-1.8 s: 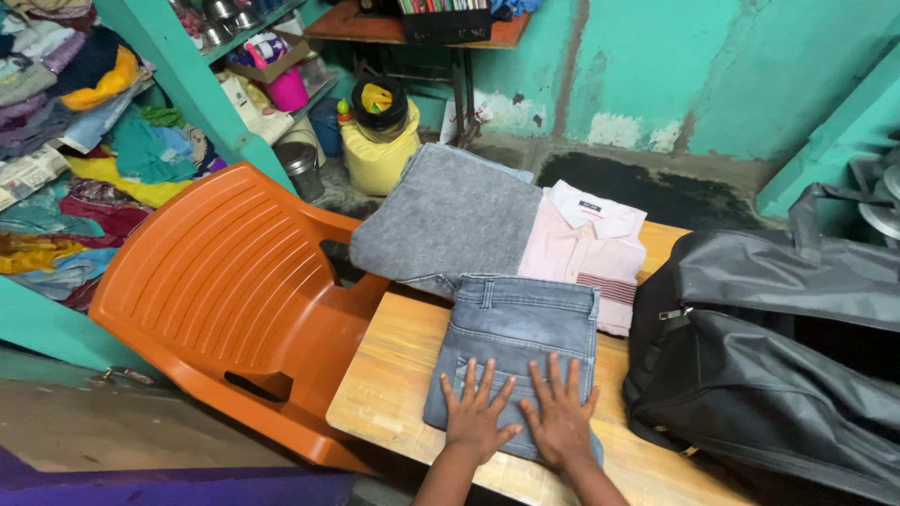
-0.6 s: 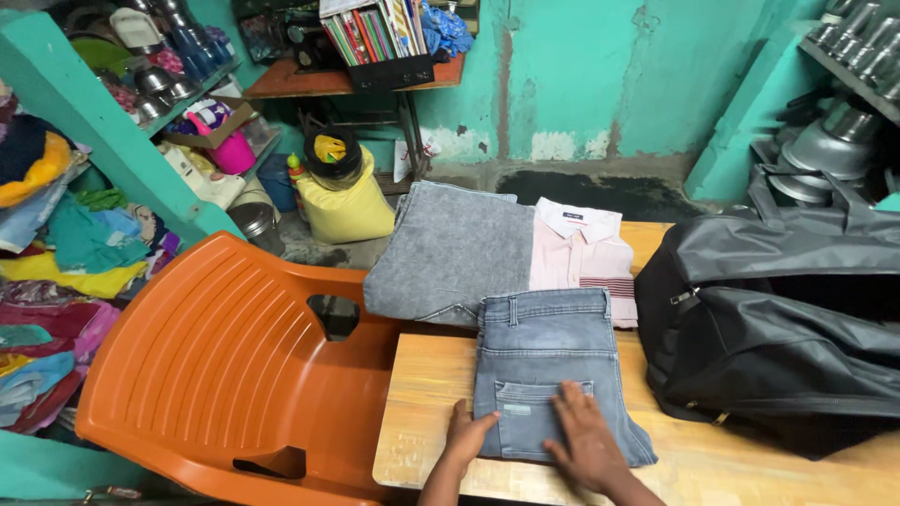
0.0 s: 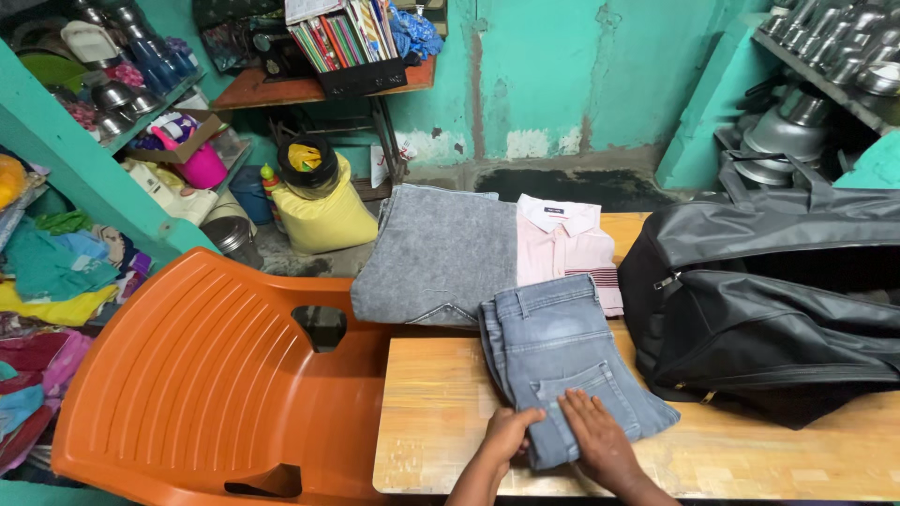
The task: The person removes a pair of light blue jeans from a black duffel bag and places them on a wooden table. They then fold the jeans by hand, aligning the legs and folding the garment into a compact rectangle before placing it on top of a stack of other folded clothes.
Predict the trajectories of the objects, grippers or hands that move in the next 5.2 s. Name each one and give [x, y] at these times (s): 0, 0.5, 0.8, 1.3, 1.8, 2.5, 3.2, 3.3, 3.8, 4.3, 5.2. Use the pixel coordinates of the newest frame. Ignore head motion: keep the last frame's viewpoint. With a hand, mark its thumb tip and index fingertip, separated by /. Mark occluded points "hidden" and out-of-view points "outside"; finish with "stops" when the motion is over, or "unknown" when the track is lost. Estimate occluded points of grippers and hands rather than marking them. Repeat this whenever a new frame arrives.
folded light blue jeans: [565, 368] [593, 341] [557, 357] [559, 354] [546, 374] [544, 379] [544, 379] [548, 390] [577, 419] [592, 367] [481, 223]
left hand: [539, 413]/[540, 422] [524, 389]/[513, 384] [495, 399]/[476, 363] [466, 365]/[465, 351] [517, 402]/[456, 359] [519, 412]/[460, 360] [511, 412]/[441, 403] [501, 416]/[442, 416] [514, 450]/[508, 445] [515, 400]/[511, 394] [333, 230]/[356, 208]
right hand: [578, 443]/[562, 394] [629, 355]/[631, 313] [646, 362]/[629, 318] [632, 307]/[633, 282] [547, 404]/[558, 361] [564, 394]/[584, 356] [597, 379]/[626, 355] [611, 376]/[632, 365] [627, 391]/[613, 384] [655, 347]/[636, 333] [534, 261]/[546, 234]

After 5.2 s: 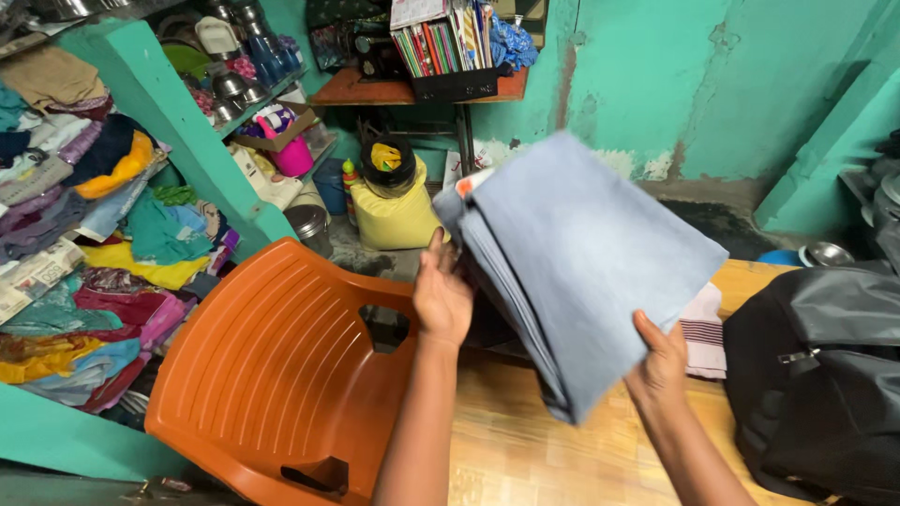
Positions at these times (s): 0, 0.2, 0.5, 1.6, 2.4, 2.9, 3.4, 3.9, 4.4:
folded light blue jeans: [579, 267] [547, 276] [550, 286] [538, 288] [530, 277] [532, 279] [524, 278] stops
left hand: [425, 257]/[446, 234] [488, 321]/[474, 315] [497, 358]/[487, 343] [487, 347]/[456, 331] [478, 325]/[433, 301] [527, 336]/[504, 284] [532, 339]/[503, 289] [535, 336]/[501, 283] [531, 337]/[498, 283]
right hand: [634, 317]/[649, 287] [573, 323]/[586, 308] [595, 352]/[589, 356] [594, 316]/[607, 311] [569, 325]/[584, 317] [574, 335]/[604, 315] [502, 269]/[504, 219] [496, 274]/[493, 220] [491, 270]/[500, 221]

